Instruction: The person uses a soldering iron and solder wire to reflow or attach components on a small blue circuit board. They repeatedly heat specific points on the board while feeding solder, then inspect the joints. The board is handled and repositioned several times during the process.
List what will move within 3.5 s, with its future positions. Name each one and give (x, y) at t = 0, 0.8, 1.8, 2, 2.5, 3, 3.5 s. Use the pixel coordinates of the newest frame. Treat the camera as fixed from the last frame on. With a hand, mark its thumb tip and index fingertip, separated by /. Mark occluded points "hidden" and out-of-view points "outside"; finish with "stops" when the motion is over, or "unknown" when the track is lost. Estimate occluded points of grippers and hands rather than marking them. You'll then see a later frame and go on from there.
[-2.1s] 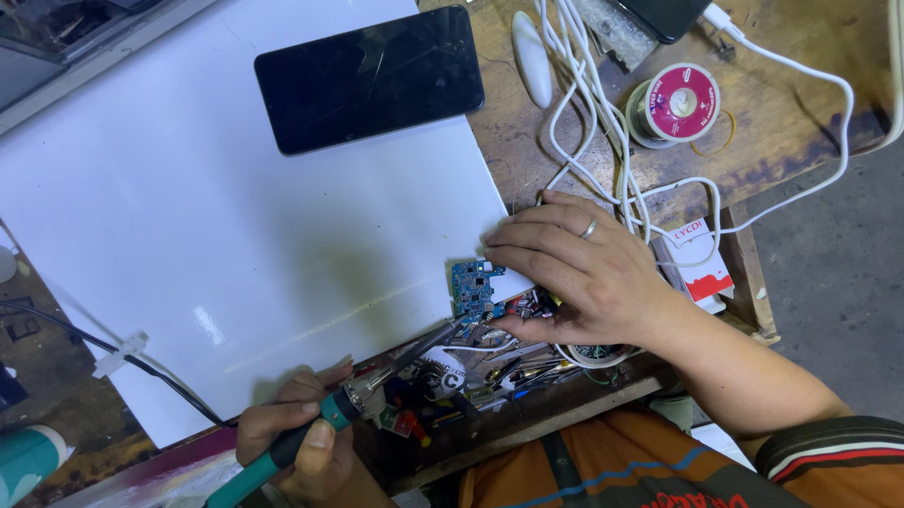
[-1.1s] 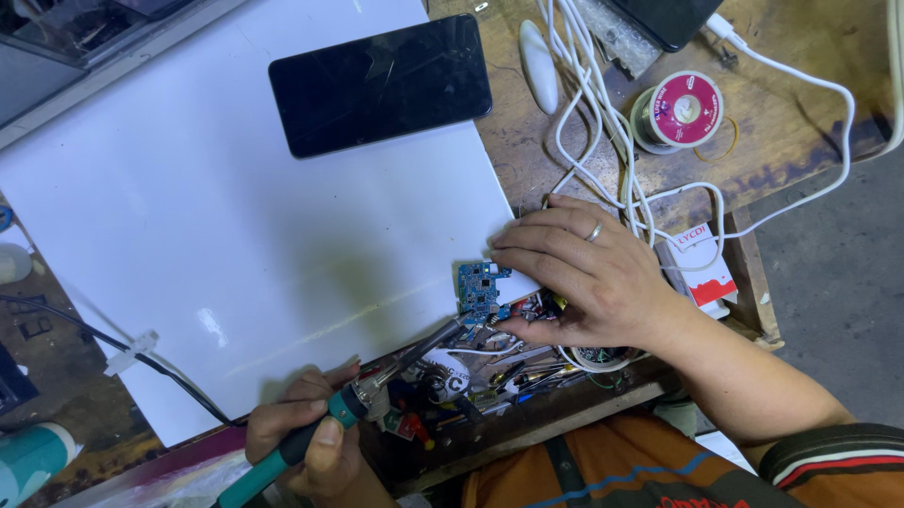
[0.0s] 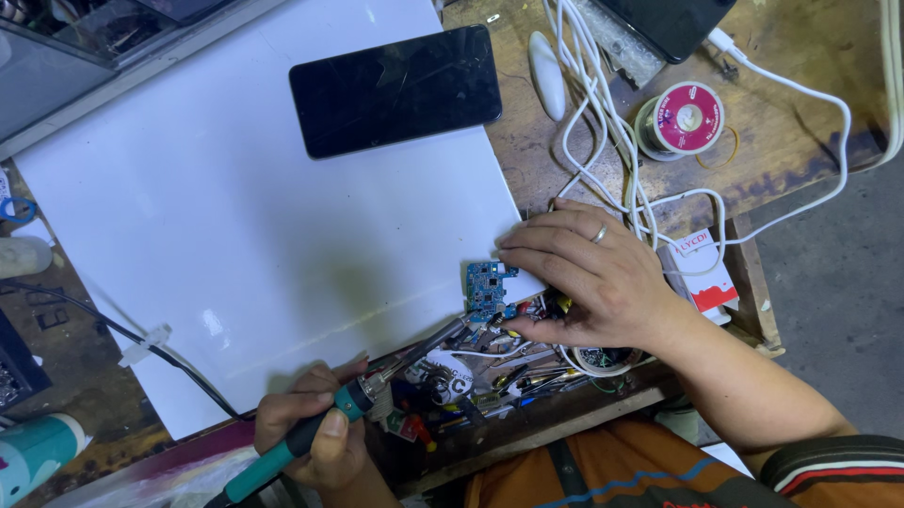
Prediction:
teal-handled soldering iron: (352, 401) (346, 403) (346, 397) (352, 380) (353, 382) (355, 381) (317, 387)
small blue circuit board: (487, 289) (491, 291) (490, 262) stops
left hand: (337, 412)/(319, 395) (330, 415)/(315, 394) (338, 406)/(311, 390) (340, 387)/(317, 374) (349, 386)/(322, 372) (344, 387)/(321, 374) (303, 399)/(288, 386)
right hand: (509, 318)/(504, 251) (511, 315)/(509, 249) (491, 307)/(517, 218) (485, 303)/(509, 220) (491, 295)/(505, 231) (488, 295)/(500, 233) (489, 293)/(506, 224)

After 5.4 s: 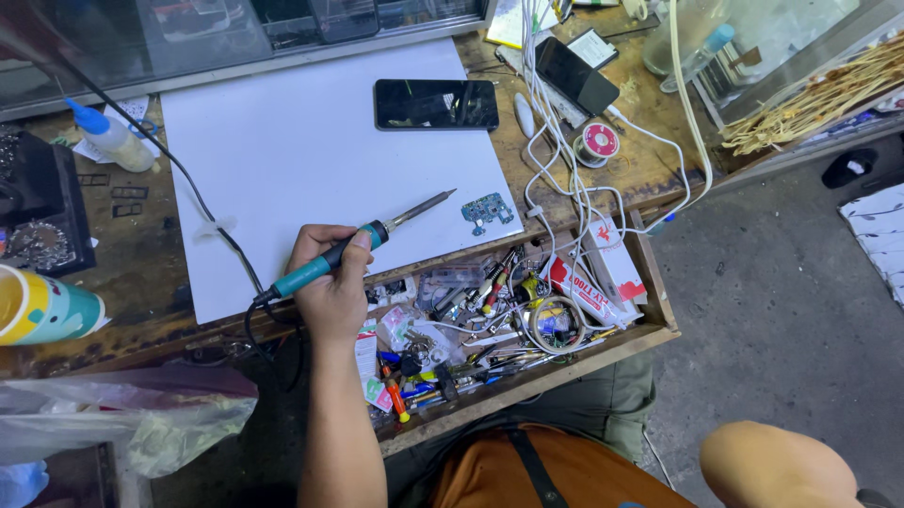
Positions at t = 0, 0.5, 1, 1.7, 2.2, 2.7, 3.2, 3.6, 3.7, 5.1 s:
teal-handled soldering iron: (370, 236) (369, 235) (364, 238) (357, 241) (363, 239) (364, 238) (361, 225) (463, 230) (471, 228) (387, 260)
short piece of solder wire: hidden hidden hidden hidden hidden hidden (540, 221) (509, 242) (509, 242) (484, 192)
left hand: (361, 236)/(351, 237) (359, 235)/(348, 237) (352, 240)/(342, 242) (341, 241)/(331, 240) (347, 239)/(339, 237) (349, 237)/(342, 236) (365, 248)/(359, 225) (501, 268)/(486, 243) (506, 262)/(493, 239) (380, 270)/(361, 262)

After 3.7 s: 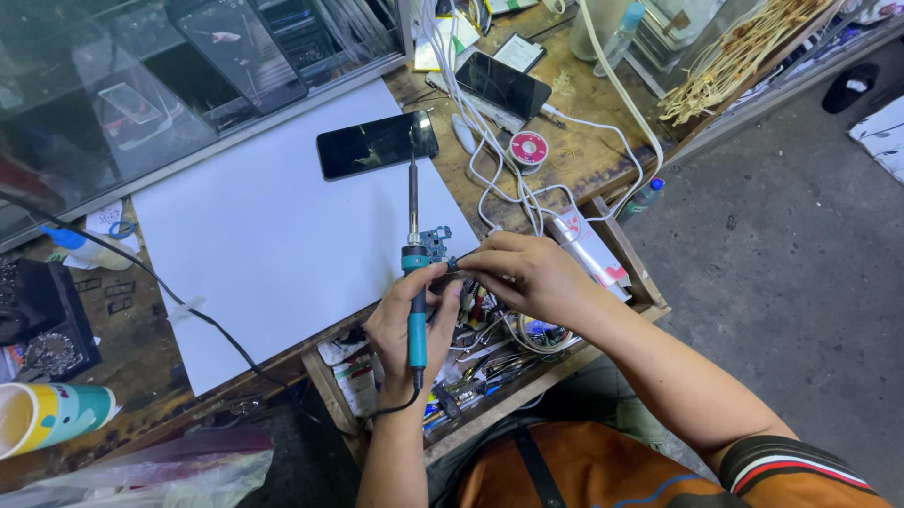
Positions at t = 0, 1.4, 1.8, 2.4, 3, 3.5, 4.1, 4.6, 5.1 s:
teal-handled soldering iron: (414, 260) (356, 302) (362, 300) (353, 293) (349, 286) stops
short piece of solder wire: (455, 265) (434, 217) stops
left hand: (457, 284)/(436, 266) (350, 313)/(332, 309) (355, 308)/(338, 307) (347, 306)/(330, 302) (337, 292)/(325, 299) (335, 283)/(326, 294) stops
right hand: (478, 279)/(464, 264) (447, 222)/(454, 215) stops

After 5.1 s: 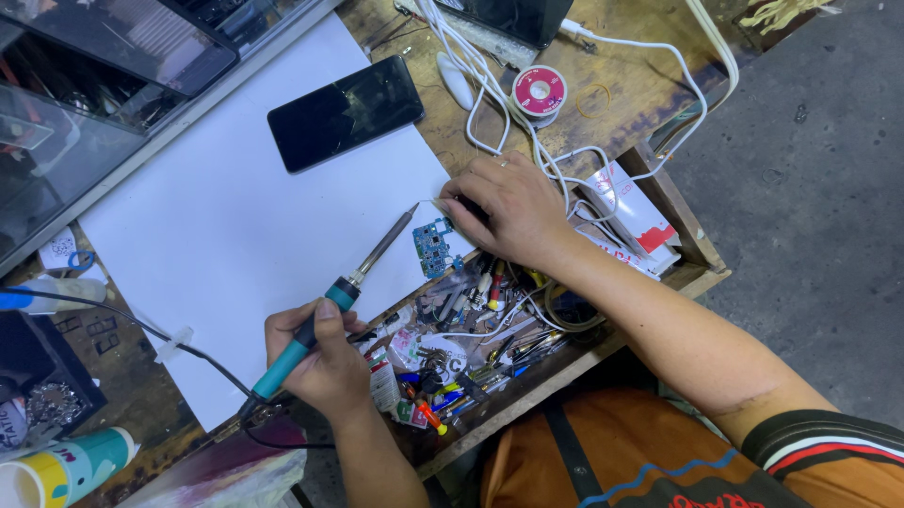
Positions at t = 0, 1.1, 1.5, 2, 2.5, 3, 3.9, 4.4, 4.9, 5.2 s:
teal-handled soldering iron: (340, 295) (320, 364) stops
short piece of solder wire: (429, 200) (412, 217) stops
left hand: (322, 305)/(314, 312) (311, 379)/(295, 361) (316, 385)/(299, 365) stops
right hand: (447, 208)/(452, 199) (444, 272)/(424, 216) stops

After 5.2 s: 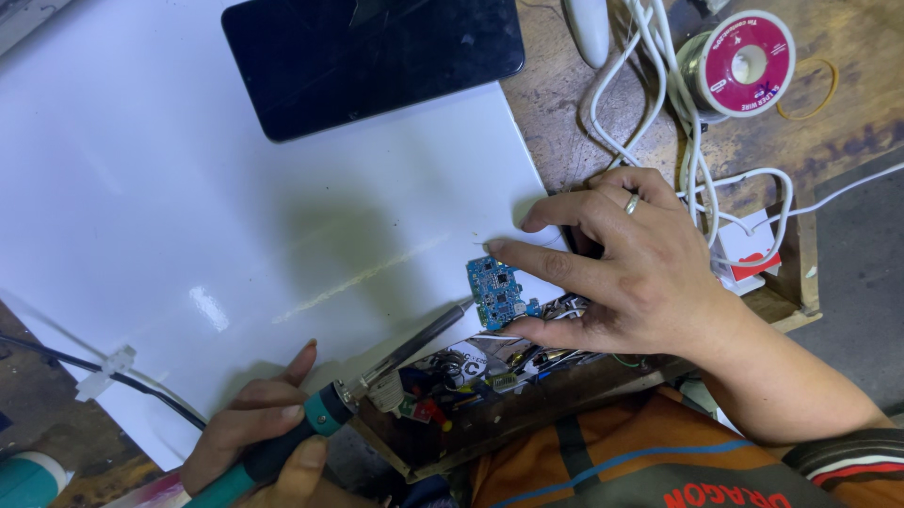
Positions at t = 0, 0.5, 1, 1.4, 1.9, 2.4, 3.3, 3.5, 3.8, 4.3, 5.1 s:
teal-handled soldering iron: (326, 409) (327, 408) (326, 409) (327, 405) (329, 397) (302, 378) (273, 424) outside outside (255, 427) (270, 416)
small blue circuit board: (494, 292) (495, 292) (495, 292) (496, 292) (497, 292) (498, 284) (539, 428) (536, 489) outside (554, 353) (525, 379)
left hand: (316, 426)/(292, 410) (319, 424)/(294, 410) (317, 426)/(295, 413) (315, 426)/(293, 409) (318, 424)/(294, 405) (284, 402)/(258, 387) (231, 428)/(221, 418) outside/(200, 503) outside (140, 449)/(212, 430) (182, 438)/(229, 419)
right hand: (508, 322)/(495, 243) (508, 324)/(494, 245) (508, 325)/(495, 245) (509, 322)/(494, 245) (510, 327)/(496, 247) (529, 333)/(501, 240) (497, 461)/(493, 373) outside/(509, 425) outside/(512, 479) (531, 348)/(566, 311) (525, 379)/(558, 347)

